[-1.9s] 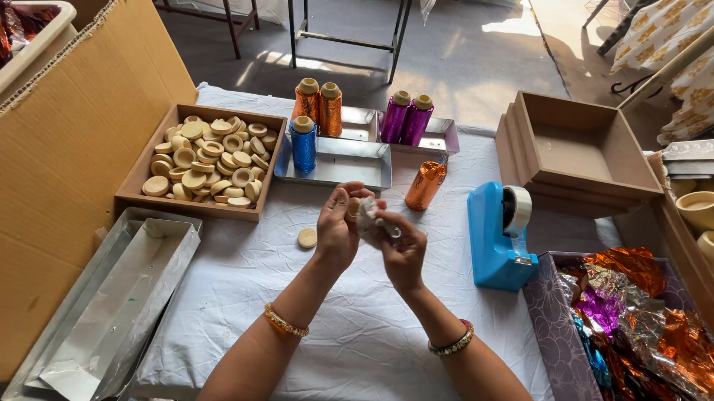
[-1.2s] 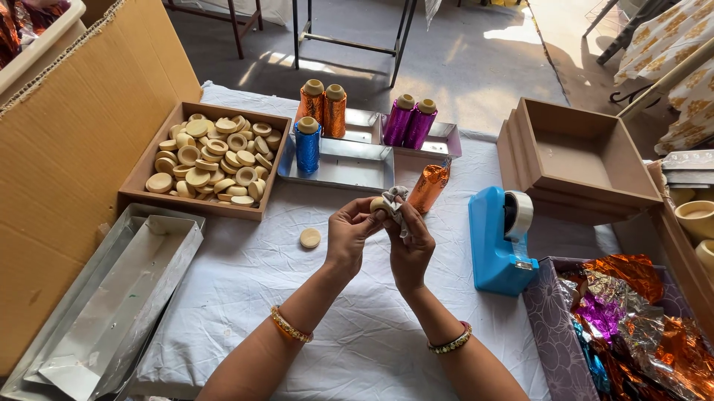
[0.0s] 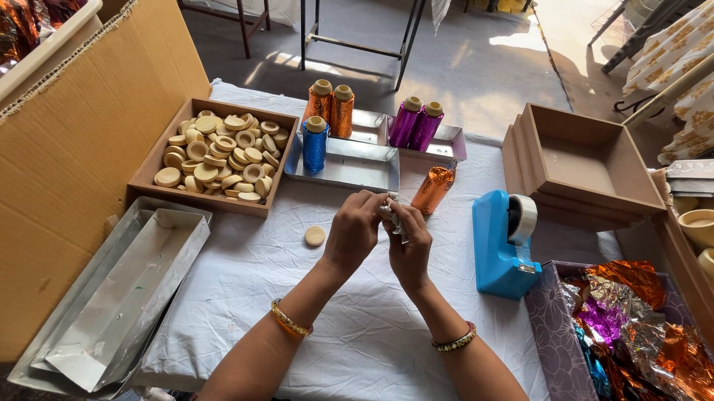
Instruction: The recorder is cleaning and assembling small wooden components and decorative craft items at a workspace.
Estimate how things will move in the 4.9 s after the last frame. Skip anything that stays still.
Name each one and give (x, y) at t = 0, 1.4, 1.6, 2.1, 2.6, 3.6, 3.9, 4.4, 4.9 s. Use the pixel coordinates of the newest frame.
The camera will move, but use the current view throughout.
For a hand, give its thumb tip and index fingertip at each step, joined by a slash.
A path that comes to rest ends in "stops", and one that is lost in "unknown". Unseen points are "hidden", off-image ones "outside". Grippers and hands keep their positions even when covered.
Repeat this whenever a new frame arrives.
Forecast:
crumpled white cloth: (393, 216) (377, 215) (391, 212) (380, 223) (390, 226) (379, 223) (386, 230) (393, 218) (400, 222)
left hand: (381, 210)/(388, 194) (355, 190)/(376, 186) (375, 206)/(398, 203) (367, 204)/(392, 202) (375, 207)/(387, 208) (370, 202)/(381, 205) (364, 198)/(380, 203) (391, 212)/(397, 206) (389, 211)/(395, 191)
right hand: (384, 221)/(390, 201) (382, 223)/(385, 198) (392, 217)/(391, 197) (386, 225)/(380, 210) (382, 225)/(375, 216) (383, 224)/(377, 210) (387, 228)/(382, 219) (397, 219)/(385, 199) (397, 222)/(393, 203)

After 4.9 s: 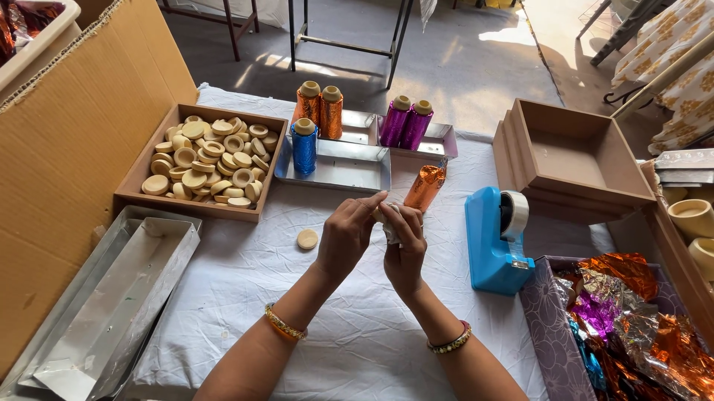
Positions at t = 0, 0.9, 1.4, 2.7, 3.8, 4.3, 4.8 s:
crumpled white cloth: (390, 223) (387, 229) (386, 224) (377, 228) (400, 211) (388, 214) (386, 214)
round wooden disc lid: (307, 239) (336, 221) (354, 209) hidden (359, 209) hidden hidden
left hand: (380, 212)/(385, 192) (325, 242)/(321, 221) (357, 203)/(359, 198) (367, 208)/(377, 190) (347, 190)/(358, 173) (382, 210)/(388, 210) (378, 217)/(379, 212)
right hand: (388, 223)/(383, 204) (386, 230)/(384, 220) (383, 223)/(391, 211) (372, 232)/(363, 227) (405, 210)/(400, 198) (383, 220)/(381, 202) (390, 218)/(379, 207)

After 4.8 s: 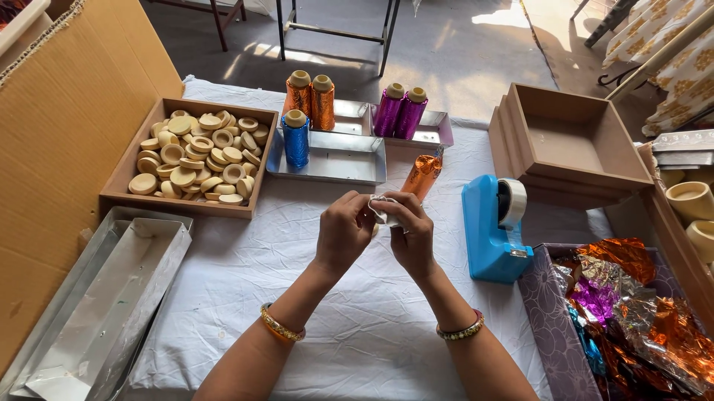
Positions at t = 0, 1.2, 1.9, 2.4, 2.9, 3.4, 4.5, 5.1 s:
crumpled white cloth: (382, 209) (385, 210) (383, 212) (378, 211) (371, 214) (373, 213) (374, 230) (373, 215)
left hand: (374, 212)/(374, 207) (376, 206)/(376, 202) (377, 209)/(379, 205) (363, 209)/(373, 188) (354, 200)/(374, 191) (355, 198)/(374, 189) (342, 197)/(362, 186) (354, 199)/(382, 186)
right hand: (386, 213)/(374, 202) (383, 215)/(382, 197) (384, 217)/(378, 199) (378, 219)/(372, 203) (375, 222)/(364, 205) (366, 219)/(361, 212) (364, 224)/(362, 216) (375, 218)/(369, 207)

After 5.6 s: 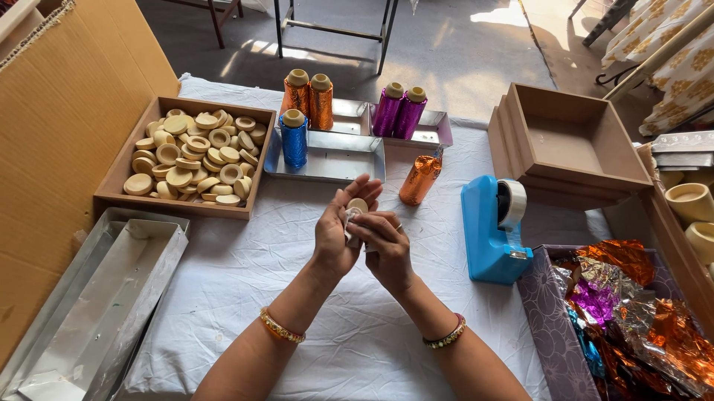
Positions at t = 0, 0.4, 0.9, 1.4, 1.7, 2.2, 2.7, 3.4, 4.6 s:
crumpled white cloth: (355, 232) (351, 232) (356, 241) (363, 210) (360, 224) (373, 279) stops
round wooden disc lid: (357, 207) (359, 209) (330, 207) (324, 207) (358, 200) (410, 189) (458, 180) (440, 170) (448, 179)
orange foil-wrapped cylinder: (421, 179) (421, 179) (421, 179) (421, 179) (421, 179) (421, 179) (421, 179) (418, 188) (416, 194)
left hand: (336, 191)/(367, 176) (340, 190)/(369, 179) (321, 179)/(336, 190) (325, 195)/(336, 164) (356, 217)/(374, 186) (357, 221)/(362, 173) (418, 193)/(414, 173) (424, 180)/(416, 157) (431, 188)/(432, 174)
right hand: (359, 233)/(348, 223) (357, 237)/(347, 229) (347, 249)/(351, 234) (361, 227)/(360, 219) (358, 230)/(359, 223) (350, 242)/(352, 208) (464, 179)/(460, 169) (436, 172)/(439, 160) (440, 188)/(440, 175)

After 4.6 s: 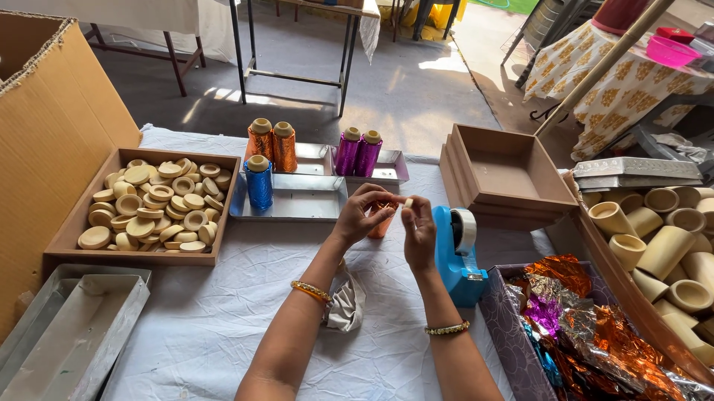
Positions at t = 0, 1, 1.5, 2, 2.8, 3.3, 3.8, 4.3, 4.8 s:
small wooden cap: hidden hidden hidden hidden hidden (339, 263) (365, 230) (390, 199) (389, 198)
round wooden disc lid: (408, 203) (420, 191) (390, 197) stops
left hand: (394, 212)/(394, 198) (397, 212)/(385, 180) (396, 207)/(384, 173) (397, 212)/(385, 171) (396, 213)/(384, 171) (391, 212)/(379, 170) (348, 207)/(351, 195) (336, 235)/(340, 229) (337, 238)/(342, 232)
right hand: (401, 211)/(401, 199) (412, 194)/(432, 183) (384, 203)/(384, 190) (394, 207)/(386, 195) (404, 214)/(385, 195) (422, 228)/(410, 197) (334, 276)/(330, 259) (390, 207)/(395, 188) (385, 205)/(389, 188)

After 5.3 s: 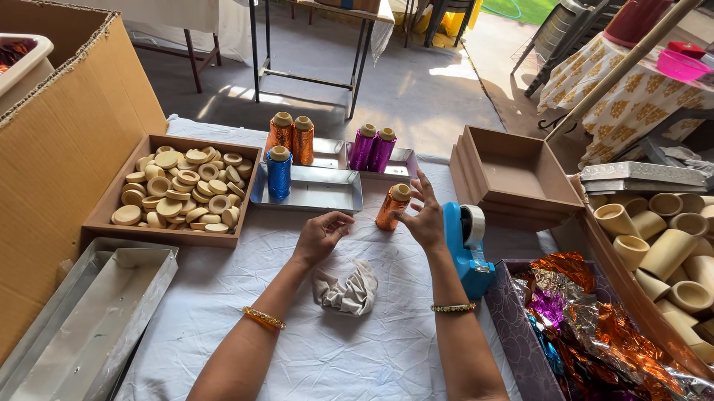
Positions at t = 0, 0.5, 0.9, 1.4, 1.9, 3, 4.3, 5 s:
small wooden cap: (400, 190) (401, 189) (399, 171) (344, 119) (337, 124) (333, 124) stops
round wooden disc lid: (399, 195) (400, 194) (398, 176) (344, 123) (337, 129) (333, 128) stops
orange foil-wrapped cylinder: (392, 209) (393, 208) (388, 194) (339, 138) (333, 145) stops
right hand: (385, 214)/(417, 169) (382, 218)/(415, 180) (379, 202)/(409, 160) (328, 146)/(354, 106) (322, 149)/(343, 116) (324, 152)/(334, 106) (342, 139)/(348, 94) (400, 211)/(396, 207)

